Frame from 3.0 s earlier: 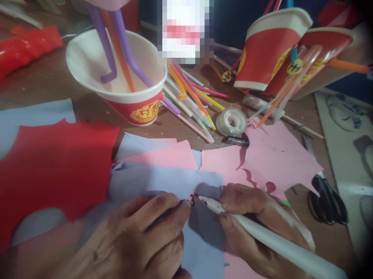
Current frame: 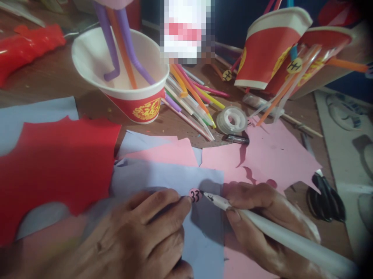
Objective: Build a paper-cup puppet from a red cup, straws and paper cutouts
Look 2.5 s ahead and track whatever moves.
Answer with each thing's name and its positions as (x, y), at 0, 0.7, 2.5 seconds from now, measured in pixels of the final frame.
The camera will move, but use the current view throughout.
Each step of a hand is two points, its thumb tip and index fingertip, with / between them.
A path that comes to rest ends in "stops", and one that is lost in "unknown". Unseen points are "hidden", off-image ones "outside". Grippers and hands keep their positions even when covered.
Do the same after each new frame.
left hand: (195, 247)/(181, 240) (192, 243)/(181, 237) (200, 258)/(182, 241)

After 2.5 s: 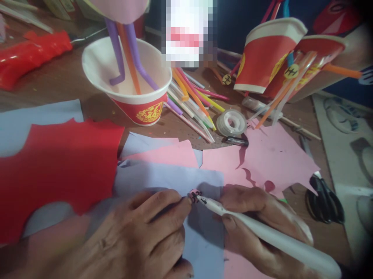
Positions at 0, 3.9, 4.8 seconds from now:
white marker pen: (269, 236) (287, 238) (244, 245)
small pink paper circle: (195, 195) (199, 199) (210, 214)
left hand: (200, 256)/(182, 241) (197, 248)/(187, 233) unknown
right hand: (229, 212)/(234, 218) (237, 212)/(241, 215) (238, 267)/(225, 266)

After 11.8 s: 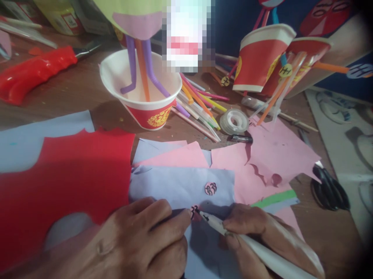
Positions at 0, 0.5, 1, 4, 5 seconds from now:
white marker pen: (262, 252) (256, 252) hidden (263, 256) (258, 260)
left hand: (179, 253)/(183, 247) (175, 250)/(182, 249) (180, 251)/(184, 247) (195, 251)/(198, 228) (192, 248)/(193, 230)

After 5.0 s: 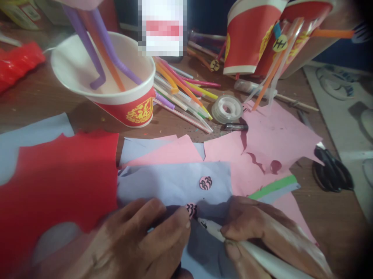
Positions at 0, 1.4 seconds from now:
white marker pen: (256, 254) outside
small pink paper circle: (192, 210) (191, 229)
left hand: (187, 248)/(189, 228) (158, 271)/(156, 229)

